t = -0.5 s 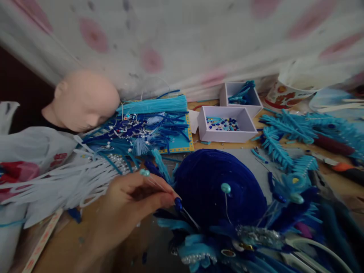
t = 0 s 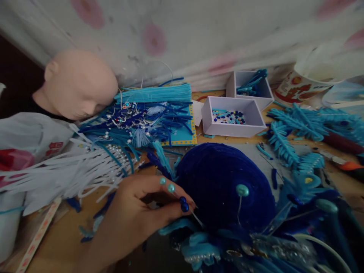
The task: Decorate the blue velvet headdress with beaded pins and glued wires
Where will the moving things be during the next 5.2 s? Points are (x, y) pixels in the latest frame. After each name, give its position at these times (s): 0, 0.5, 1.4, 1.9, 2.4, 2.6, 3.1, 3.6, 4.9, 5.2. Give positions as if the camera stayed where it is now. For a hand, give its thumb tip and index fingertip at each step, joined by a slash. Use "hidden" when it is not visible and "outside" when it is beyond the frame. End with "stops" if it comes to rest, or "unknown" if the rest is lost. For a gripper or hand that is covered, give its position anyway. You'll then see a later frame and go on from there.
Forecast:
thin wires with turquoise pearl beads: (180, 199) (177, 195) (185, 208) (115, 236) outside outside outside outside outside outside
left hand: (191, 202)/(195, 205) (195, 206)/(192, 202) (234, 245)/(214, 212) (156, 248)/(151, 235) outside outside outside outside outside outside

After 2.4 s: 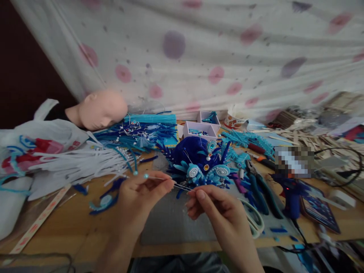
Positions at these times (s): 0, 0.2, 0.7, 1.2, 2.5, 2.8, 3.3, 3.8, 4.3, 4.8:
thin wires with turquoise pearl beads: (165, 180) (171, 185) (178, 182) (177, 180) (179, 190) (176, 195) (175, 193) (176, 198) (176, 193) (173, 200)
left hand: (173, 181)/(167, 180) (184, 189)/(181, 187) (181, 177)/(182, 175) (175, 170)/(171, 173) (169, 182)/(163, 177) (189, 194)/(184, 190) (195, 200)/(198, 206) (197, 203)/(202, 208) (190, 201)/(195, 212) (188, 208)/(194, 218)
right hand: (196, 190)/(188, 199) (196, 192)/(191, 207) (200, 195)/(193, 202) (200, 194)/(194, 203) (206, 203)/(202, 212) (202, 204)/(199, 220) (202, 198)/(201, 224) (202, 200)/(204, 224) (199, 204)/(201, 224) (199, 215)/(203, 236)

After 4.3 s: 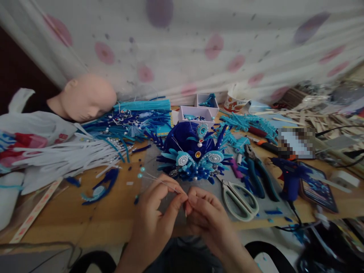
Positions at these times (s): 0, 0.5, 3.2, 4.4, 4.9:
thin wires with turquoise pearl beads: (163, 183) (159, 190) hidden (201, 178) (200, 174)
teal-handled pliers: (256, 167) (256, 167) (311, 201) (275, 254) (267, 245)
left hand: (178, 190)/(183, 201) (176, 197)/(181, 208) unknown
right hand: (187, 193)/(190, 212) (187, 204)/(191, 224) (351, 236)/(301, 219) outside outside

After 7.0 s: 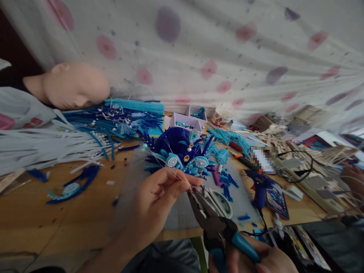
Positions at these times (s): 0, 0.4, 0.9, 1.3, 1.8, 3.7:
thin wires with turquoise pearl beads: (168, 167) (166, 168) (163, 169) (161, 166) (161, 161) (163, 167)
teal-handled pliers: (219, 231) (219, 233) (218, 233) (219, 226) (222, 207) hidden
left hand: (189, 176)/(190, 187) (188, 179)/(189, 191) (185, 181)/(186, 191) (180, 179)/(184, 188) (178, 170)/(180, 178) (185, 173)/(185, 184)
right hand: outside outside (259, 272)/outside (241, 272)/(220, 262) (262, 235)/(235, 215) unknown

